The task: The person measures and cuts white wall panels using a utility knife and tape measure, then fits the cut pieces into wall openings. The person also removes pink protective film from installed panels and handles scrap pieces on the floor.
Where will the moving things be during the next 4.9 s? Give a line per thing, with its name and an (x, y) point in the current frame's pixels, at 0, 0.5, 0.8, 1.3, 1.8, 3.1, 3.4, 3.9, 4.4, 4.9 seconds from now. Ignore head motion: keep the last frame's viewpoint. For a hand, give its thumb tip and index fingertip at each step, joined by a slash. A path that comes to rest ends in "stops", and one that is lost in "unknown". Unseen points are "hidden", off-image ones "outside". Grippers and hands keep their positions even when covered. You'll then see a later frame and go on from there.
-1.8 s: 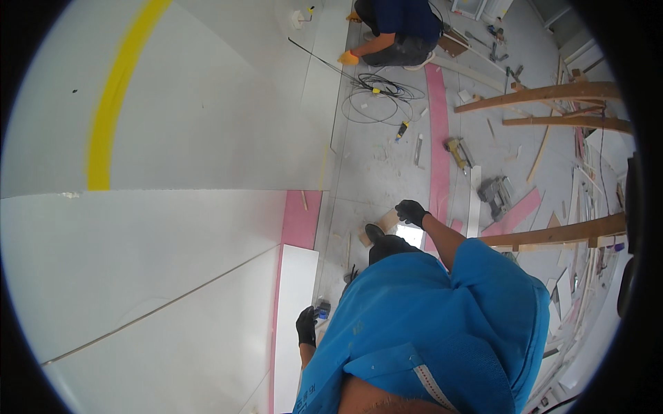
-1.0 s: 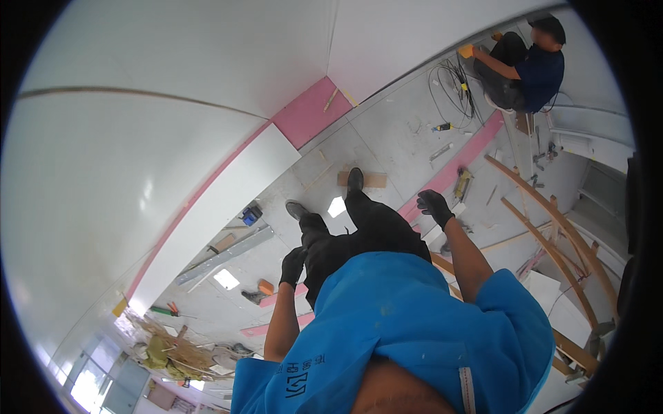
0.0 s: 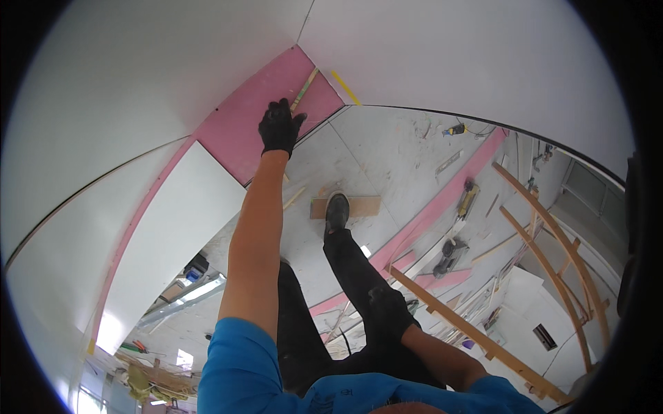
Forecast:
yellow-green utility knife: (305, 89) (309, 88) (304, 85) (315, 87) (314, 86) (308, 88) (308, 86) (305, 75) (295, 72) (302, 148)
left hand: (298, 114)/(286, 105) (297, 110)/(294, 107) (291, 105)/(290, 101) (313, 112)/(303, 107) (316, 100)/(307, 101) (312, 95)/(299, 92) (311, 95)/(298, 93) (303, 92)/(292, 90) (286, 94)/(276, 91) (295, 163)/(284, 153)
right hand: (372, 301)/(373, 297) (375, 300)/(375, 294) (375, 300)/(376, 293) (361, 235)/(361, 223) (319, 53)/(320, 50) (312, 62)/(318, 50) (314, 59)/(316, 51) unknown

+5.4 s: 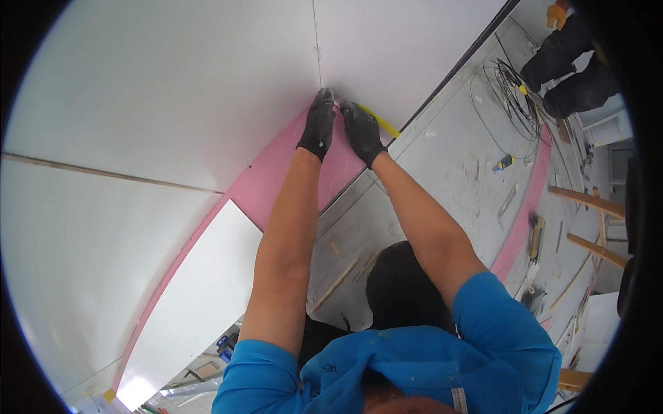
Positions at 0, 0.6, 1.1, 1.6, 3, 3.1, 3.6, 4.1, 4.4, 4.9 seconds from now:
long white wall panel: (186, 302) (186, 302) (186, 302) (186, 302) (186, 302) (186, 302) (184, 324) (176, 332) (189, 331) (193, 321)
left hand: (331, 96)/(328, 91) (358, 100)/(340, 94) (352, 68)/(342, 68) (330, 86)/(334, 80) (247, 292)/(243, 277) (207, 318)/(210, 310) (204, 353)/(210, 347) (203, 336)/(209, 336) (207, 340)/(210, 331) (212, 337)/(217, 329)
right hand: (345, 111)/(343, 106) (339, 141)/(336, 124) (340, 140)/(337, 123) (342, 142)/(336, 123) (326, 142)/(323, 139) (352, 165)/(354, 167) (302, 245)/(315, 247) (308, 216)/(318, 218) (365, 179)/(372, 183) (393, 158)/(401, 163)

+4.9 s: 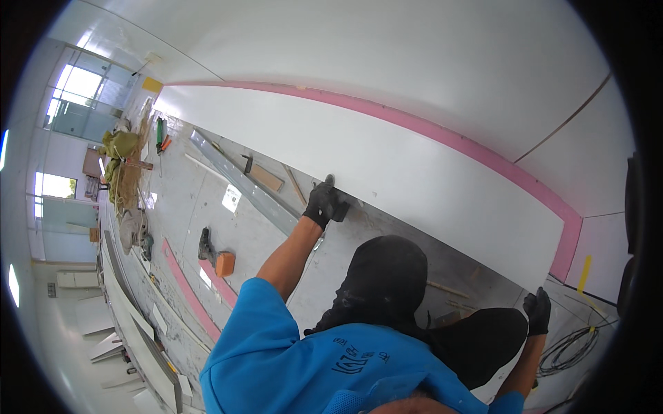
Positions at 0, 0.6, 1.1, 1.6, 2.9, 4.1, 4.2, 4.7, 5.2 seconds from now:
long white wall panel: (357, 153) (344, 153) (326, 153) (398, 164) (315, 124) (315, 126) (316, 126) (322, 128) (402, 159)
left hand: (330, 176)/(340, 178) (313, 98)/(298, 93) (302, 99)/(291, 97) (254, 144)/(260, 148) (283, 146)/(287, 155) (292, 142)/(295, 152) (292, 142)/(296, 151) (317, 153)/(317, 163) (401, 245)/(410, 236)
right hand: (541, 290)/(539, 297) (543, 303)/(540, 308) (540, 311)/(538, 317) (535, 300)/(529, 303) (554, 266)/(548, 268) (558, 266)/(553, 269) (559, 267)/(553, 270) (557, 267)/(552, 271) (542, 274)/(535, 276)

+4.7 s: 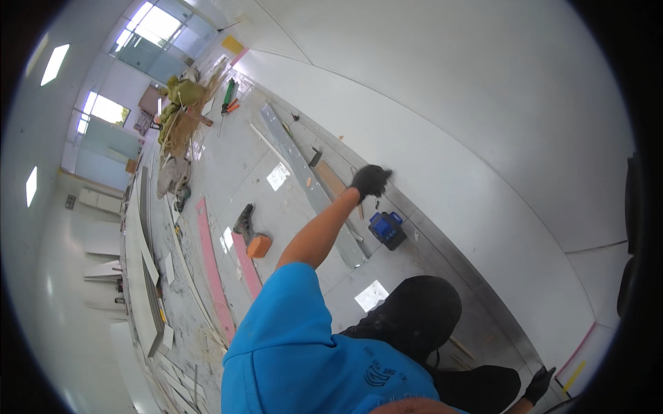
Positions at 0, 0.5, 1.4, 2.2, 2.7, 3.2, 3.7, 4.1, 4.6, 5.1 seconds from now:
long white wall panel: (399, 147) (458, 205) (498, 219) (395, 150) (382, 154) (376, 152) (412, 171) (391, 174) (349, 152) (327, 167)
left hand: (390, 172)/(387, 182) (446, 298)/(457, 292) (465, 315)/(475, 310) (451, 329)/(466, 320) (417, 371)/(413, 365) (392, 376)/(390, 375) (374, 393)/(377, 390) (376, 389)/(372, 388) (381, 366)/(375, 362) (407, 338)/(414, 333)
right hand: (556, 358)/(550, 359) (542, 360)/(536, 359) (541, 363)/(538, 361) (530, 365)/(534, 359) (534, 361)/(526, 358) (519, 343)/(511, 339) (519, 341)/(513, 338) (512, 365)/(507, 360) (520, 400)/(509, 391) outside

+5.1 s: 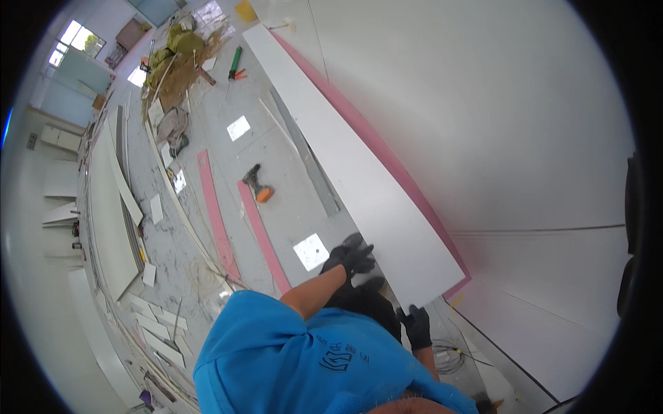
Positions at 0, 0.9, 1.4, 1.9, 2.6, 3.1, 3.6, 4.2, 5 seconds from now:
long white wall panel: (347, 171) (322, 153) (305, 191) (257, 194) (241, 193) (222, 201) (217, 164) (206, 209) (213, 233)
left hand: (367, 247)/(368, 248) (369, 253)/(376, 254) (309, 246)/(320, 243) (239, 277)/(242, 282) (225, 310)/(228, 320) (179, 335)/(179, 346) (165, 305)/(166, 318) (157, 229)/(155, 240) (161, 302)/(147, 305)
right hand: (414, 308)/(407, 304) (485, 300)/(468, 294) (417, 295)/(409, 290) (329, 313)/(329, 320) (306, 208)/(309, 216) (270, 157)/(274, 168) (256, 158)/(254, 169) (251, 143)/(246, 154) (245, 121)/(246, 130)

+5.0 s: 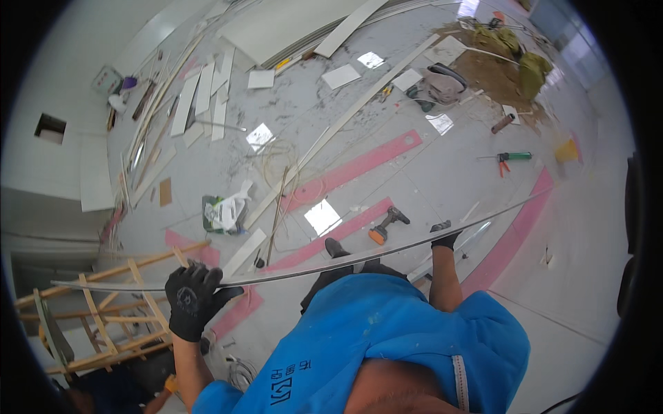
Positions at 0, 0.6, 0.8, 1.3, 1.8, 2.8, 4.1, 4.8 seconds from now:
long white wall panel: (331, 267) (328, 217) (325, 199) (301, 129) (253, 101) (182, 98) (170, 56) (162, 45)
left hand: (233, 293)/(218, 277) (205, 240)/(200, 228) (215, 221)/(206, 213) (224, 150)/(220, 139) (203, 122)/(199, 117) (133, 144)/(130, 140) (126, 106)/(124, 105) (130, 75)/(129, 73)
right hand: (457, 223)/(448, 227) (466, 189)/(453, 187) (461, 167)/(453, 164) (429, 90)/(424, 90) (359, 39)/(354, 39) (245, 47)/(243, 45) (194, 37)/(191, 39) (198, 20)/(196, 21)

